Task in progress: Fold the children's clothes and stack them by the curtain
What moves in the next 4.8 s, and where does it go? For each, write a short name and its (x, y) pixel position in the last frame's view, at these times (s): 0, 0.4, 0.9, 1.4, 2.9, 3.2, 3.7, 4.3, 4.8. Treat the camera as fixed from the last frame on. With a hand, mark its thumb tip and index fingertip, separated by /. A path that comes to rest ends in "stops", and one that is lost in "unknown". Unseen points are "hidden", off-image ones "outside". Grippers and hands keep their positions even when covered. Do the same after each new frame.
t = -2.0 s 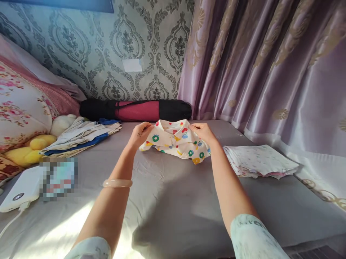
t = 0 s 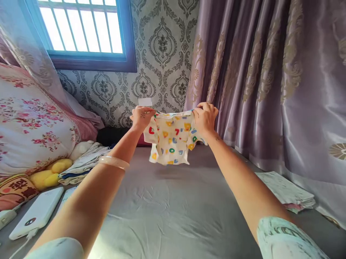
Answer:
white children's shirt with colorful print: (171, 137) (172, 140) (172, 143) hidden (168, 184) stops
right hand: (193, 113)/(191, 116) (193, 113)/(192, 115) (194, 116)/(192, 115) (205, 110)/(200, 114) (184, 155)/(182, 156) (182, 156)/(182, 156) (194, 160)/(198, 161) (200, 158)/(199, 157) (201, 159)/(200, 158)

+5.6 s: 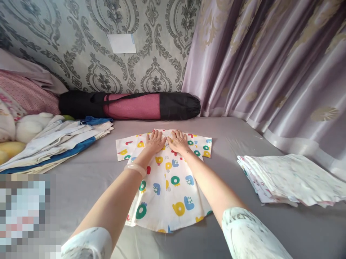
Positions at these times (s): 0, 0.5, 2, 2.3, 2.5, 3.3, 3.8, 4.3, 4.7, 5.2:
left hand: (165, 138)/(161, 133) (148, 146)/(146, 138) unknown
right hand: (168, 138)/(173, 132) (178, 142)/(180, 135) (205, 191)/(217, 202) (210, 194)/(224, 204) (209, 190)/(219, 197) (178, 171)/(177, 158) (187, 235)/(171, 215) (158, 206)/(150, 193) (134, 257)/(123, 236) (178, 171)/(177, 159)

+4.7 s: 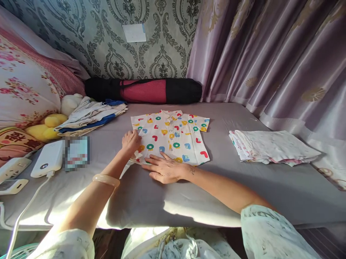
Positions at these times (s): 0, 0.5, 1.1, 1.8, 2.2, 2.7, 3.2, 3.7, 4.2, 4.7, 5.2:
left hand: (140, 137)/(139, 135) (169, 145)/(169, 135) (173, 138)/(173, 137) (201, 131)/(201, 129) (212, 128)/(207, 125) (212, 127)/(211, 125) (207, 121)/(207, 120) (187, 112)/(186, 111) (173, 120)/(171, 114) (175, 126)/(174, 114) (177, 134)/(178, 125)
right hand: (149, 175)/(142, 168) (179, 137)/(179, 130) (184, 140)/(184, 133) (203, 142)/(204, 142) (202, 143)/(206, 146) (204, 144)/(203, 145) (200, 148)/(201, 151) (196, 149)/(194, 148) (181, 155)/(183, 156) (183, 146)/(185, 136) (184, 136)/(182, 136)

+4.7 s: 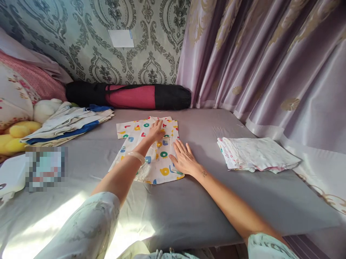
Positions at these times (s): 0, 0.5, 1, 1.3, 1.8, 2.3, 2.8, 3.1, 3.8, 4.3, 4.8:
left hand: (163, 133)/(162, 121) (165, 142)/(165, 132) (179, 164)/(173, 147) (178, 164)/(173, 148) (172, 157)/(163, 143) (169, 155)/(162, 143) (154, 147)/(152, 139) (154, 149)/(151, 142) (145, 141)/(145, 140) (142, 140)/(143, 140) (129, 140)/(129, 139)
right hand: (170, 156)/(173, 144) (171, 145)/(170, 144) (163, 128)/(167, 123) (163, 128)/(167, 123) (160, 122)/(166, 118) (159, 122)/(166, 119) (151, 124)/(152, 120) (152, 125)/(152, 121) (145, 124)/(147, 119) (154, 119)/(155, 116) (160, 123)/(165, 120)

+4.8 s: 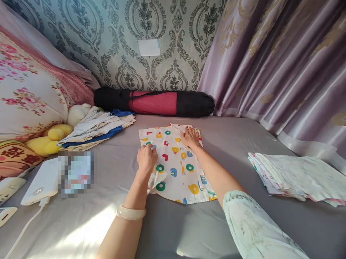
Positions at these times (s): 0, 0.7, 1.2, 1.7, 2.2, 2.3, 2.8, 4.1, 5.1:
white children's shirt with colorful print: (176, 161) (171, 162) (172, 161) (175, 162) (183, 161) stops
left hand: (153, 149)/(152, 147) (150, 162)/(145, 163) (148, 165)/(143, 165) (156, 160)/(153, 159) (171, 159)/(169, 160) (175, 161)/(171, 161) (168, 162)/(169, 157) (177, 176)/(173, 153) (177, 173)/(178, 154)
right hand: (182, 132)/(186, 128) (153, 132)/(152, 135) (142, 142)/(141, 138) (162, 127)/(159, 123) (178, 132)/(178, 125) (180, 135)/(181, 127) (184, 134)/(184, 129) (164, 131)/(168, 126) (166, 133)/(168, 127)

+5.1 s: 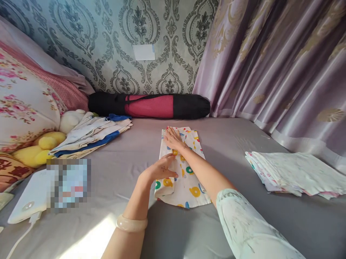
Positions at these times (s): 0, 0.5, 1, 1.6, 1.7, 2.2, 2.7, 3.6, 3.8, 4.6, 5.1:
left hand: (177, 177)/(177, 157) (178, 179)/(177, 157) (179, 180)/(177, 157) (179, 180)/(176, 156) (177, 175)/(174, 156) (175, 183)/(174, 168) (172, 181)/(173, 169) (187, 210)/(185, 193) (188, 210)/(186, 201) (189, 203)/(184, 200) (184, 193)/(182, 195)
right hand: (164, 136)/(165, 130) (169, 138)/(169, 133) (180, 134)/(184, 130) (175, 144)/(175, 138) (174, 144)/(174, 137) (178, 172)/(175, 160) (193, 171)/(190, 158) (194, 204)/(189, 184) (192, 214)/(185, 193) (195, 201)/(189, 196) (190, 200)/(189, 193)

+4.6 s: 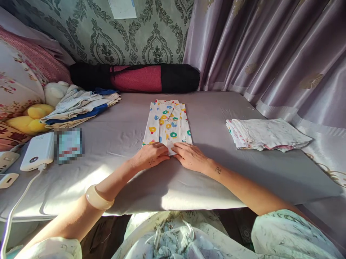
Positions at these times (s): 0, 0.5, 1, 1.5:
white children's shirt with colorful print: (168, 129) (168, 127) (168, 126) (167, 122)
left hand: (169, 155)/(167, 155) (166, 149)/(165, 151) (148, 152)/(157, 147) (149, 136)/(148, 140)
right hand: (175, 154)/(171, 152) (171, 153)/(171, 150) (186, 149)/(175, 142) (186, 135)/(182, 134)

